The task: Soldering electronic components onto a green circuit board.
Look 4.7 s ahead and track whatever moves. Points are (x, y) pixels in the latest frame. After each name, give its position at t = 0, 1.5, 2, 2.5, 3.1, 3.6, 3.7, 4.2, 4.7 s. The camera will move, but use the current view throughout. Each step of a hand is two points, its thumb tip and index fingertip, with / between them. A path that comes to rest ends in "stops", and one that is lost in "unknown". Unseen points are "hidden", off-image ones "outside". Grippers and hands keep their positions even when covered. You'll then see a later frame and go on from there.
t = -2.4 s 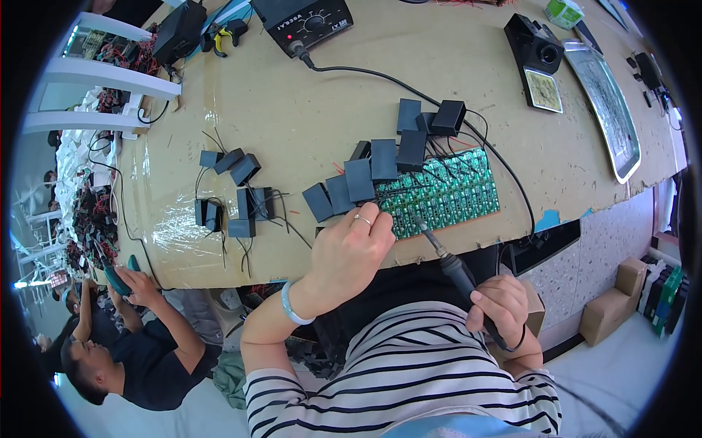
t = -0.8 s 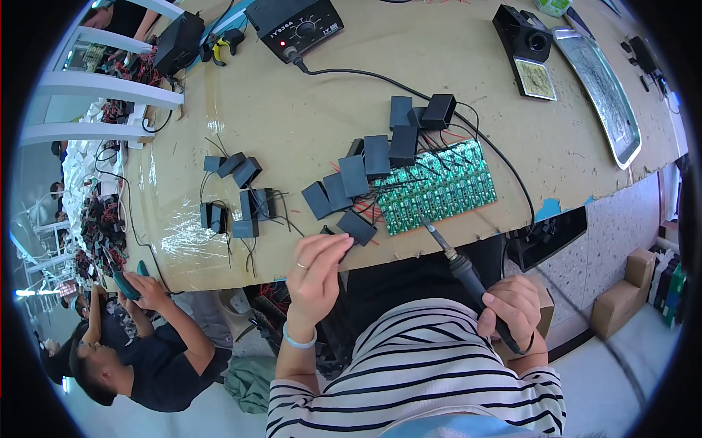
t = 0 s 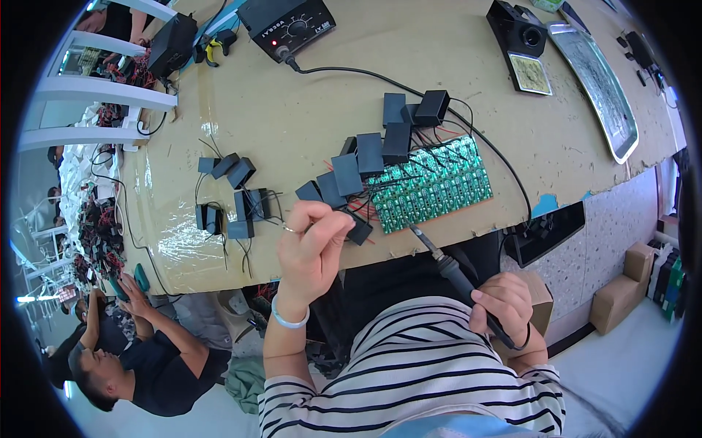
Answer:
soldering iron: (454, 274) (433, 281) (469, 274) (472, 268) (468, 270) (452, 258) (451, 257) (437, 258) (464, 262)
black plastic box with wires: (242, 206) (242, 206) (242, 206) (242, 206) (273, 222) hidden hidden hidden hidden
left hand: (351, 222)/(353, 216) (379, 231)/(379, 226) (380, 231)/(380, 226) (324, 222)/(313, 207) (230, 211)/(237, 206) (385, 212)/(381, 209) stops
right hand: (471, 298)/(473, 293) (452, 306)/(454, 308) (479, 307)/(486, 300) (487, 306)/(492, 299) (486, 298)/(488, 294) (471, 281)/(471, 276) (470, 279)/(470, 274) (455, 285)/(457, 281) (476, 295)/(480, 289)

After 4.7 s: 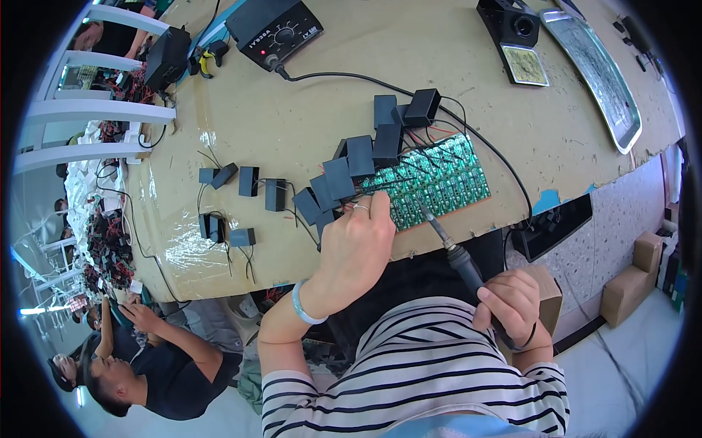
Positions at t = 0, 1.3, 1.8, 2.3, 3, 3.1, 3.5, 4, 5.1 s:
soldering iron: (463, 264) (453, 276) (444, 275) (459, 280) (479, 269) (478, 268) (471, 269) (454, 257) (451, 256)
black plastic box with wires: (248, 181) (248, 181) (248, 181) (248, 181) (248, 181) (250, 185) (262, 203) hidden hidden
left hand: (381, 216)/(377, 212) (377, 239)/(384, 223) (377, 240)/(387, 224) (381, 235)/(386, 228) (302, 194)/(310, 175) (274, 184)/(275, 166) (257, 185)/(259, 179) (381, 209)/(388, 203) (392, 198)/(384, 199)
right hand: (476, 297)/(479, 291) (472, 299)/(472, 294) (464, 299)/(463, 294) (473, 312)/(476, 305) (493, 300)/(497, 295) (493, 299)/(496, 295) (486, 298)/(489, 292) (471, 281)/(471, 275) (469, 280)/(469, 274)

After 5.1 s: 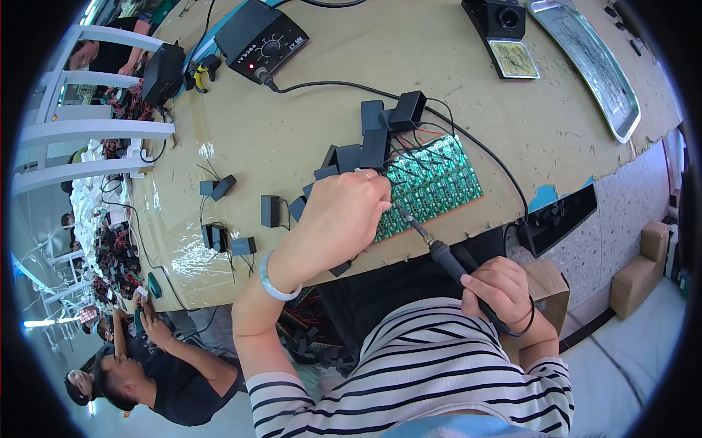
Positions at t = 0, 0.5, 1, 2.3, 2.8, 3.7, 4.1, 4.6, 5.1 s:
soldering iron: (445, 257) (440, 258) (443, 264) (453, 275) (448, 275) (445, 279) (483, 267) (489, 264) (478, 266)
left hand: (384, 203)/(376, 204) (382, 203)/(375, 204) (383, 204)/(377, 203) (377, 230)/(383, 217) (377, 229)/(387, 216) (381, 232)/(386, 222) (380, 230)/(384, 221) (284, 226)/(294, 206) (290, 255)/(295, 248)
right hand: (466, 281)/(464, 275) (460, 283)/(458, 279) (458, 295)/(461, 291) (471, 303)/(474, 297) (466, 300)/(466, 296) (460, 310)/(460, 306) (491, 303)/(497, 295) (499, 299)/(502, 292) (491, 300)/(494, 294)

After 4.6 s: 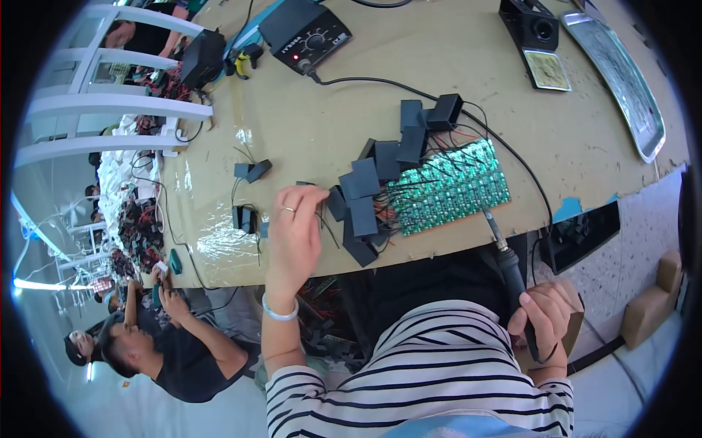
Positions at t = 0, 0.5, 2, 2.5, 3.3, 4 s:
soldering iron: (510, 268) (500, 269) (473, 257) (497, 259) stops
left hand: (316, 213)/(328, 194) (317, 243)/(323, 236) (414, 202)/(414, 194) (411, 202)/(412, 194) (406, 221)/(418, 208) (381, 204)/(401, 191)
right hand: (516, 305)/(521, 298) (509, 305)/(512, 298) (489, 283)/(489, 276) (508, 290)/(513, 283) (509, 298)/(515, 291) (510, 298)/(515, 290)

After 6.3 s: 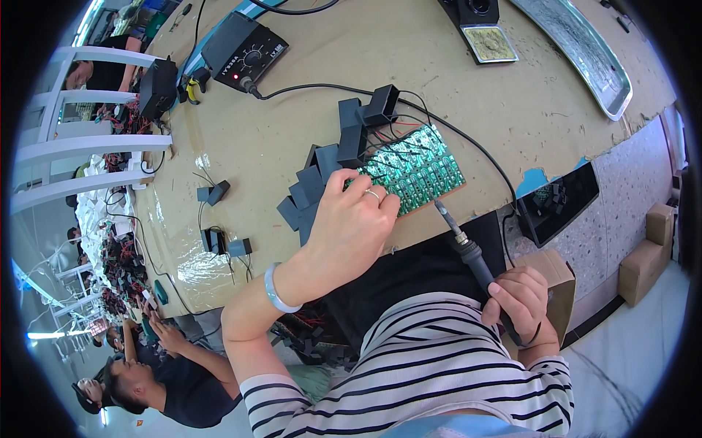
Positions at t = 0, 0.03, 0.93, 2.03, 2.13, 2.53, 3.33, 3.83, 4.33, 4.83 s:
soldering iron: (474, 258) (474, 258) (472, 251) (473, 252) (468, 250) (461, 248) (443, 239) (464, 243) (470, 249) (458, 259)
black plastic box with wires: (328, 162) (328, 162) (328, 208) stops
black plastic box with wires: (218, 193) (218, 193) (218, 193) (214, 186) (241, 204) hidden hidden hidden hidden hidden
left hand: (379, 216)/(381, 210) (378, 217)/(382, 210) (214, 184)/(195, 179) (194, 190)/(208, 175) (217, 189)/(232, 169) (373, 191)/(376, 184) (376, 188)/(374, 185) (377, 188)/(373, 185) (363, 189)/(369, 184) (375, 204)/(390, 197)
right hand: (488, 293)/(490, 285) (489, 293)/(491, 285) (494, 285)/(496, 275) (493, 282)/(495, 275) (491, 280)/(491, 273) (481, 277)/(483, 269) (463, 266)/(462, 259) (480, 277)/(482, 269) (487, 280)/(489, 273) (476, 285)/(477, 278)

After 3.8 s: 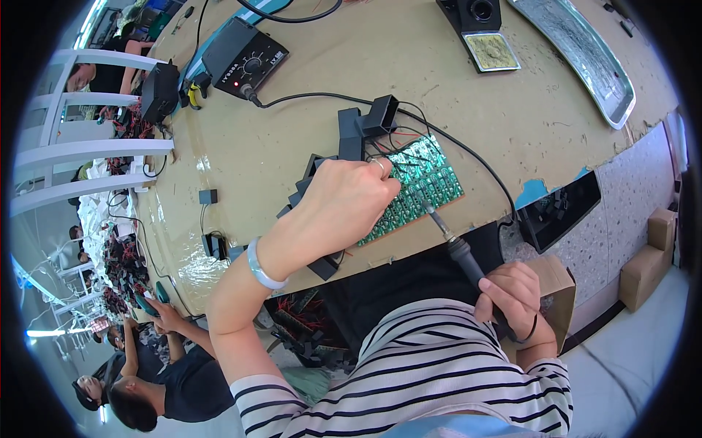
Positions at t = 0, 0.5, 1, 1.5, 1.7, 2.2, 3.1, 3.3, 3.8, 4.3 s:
soldering iron: (463, 255) (468, 261) (456, 270) (450, 269) (446, 271) (451, 277) (493, 258) (483, 252) (480, 254) (464, 254)
black plastic box with wires: (207, 196) (207, 196) (207, 196) (207, 196) (207, 196) (207, 196) (207, 196) (207, 196) (221, 184) (305, 197)
left hand: (378, 199)/(373, 195) (363, 199)/(370, 195) (375, 214)/(390, 208) (374, 216)/(387, 209) (375, 216)/(387, 209) (386, 218)/(386, 211) (255, 199)/(255, 178) (197, 222)/(191, 216) (244, 218)/(241, 201) (286, 190)/(295, 175)
right hand: (478, 289)/(480, 282) (485, 292)/(486, 286) (474, 296)/(474, 290) (468, 295)/(468, 289) (462, 298)/(464, 296) (465, 307)/(466, 304) (503, 294)/(507, 285) (499, 286)/(501, 276) (497, 292)/(497, 282) (483, 282)/(481, 276)

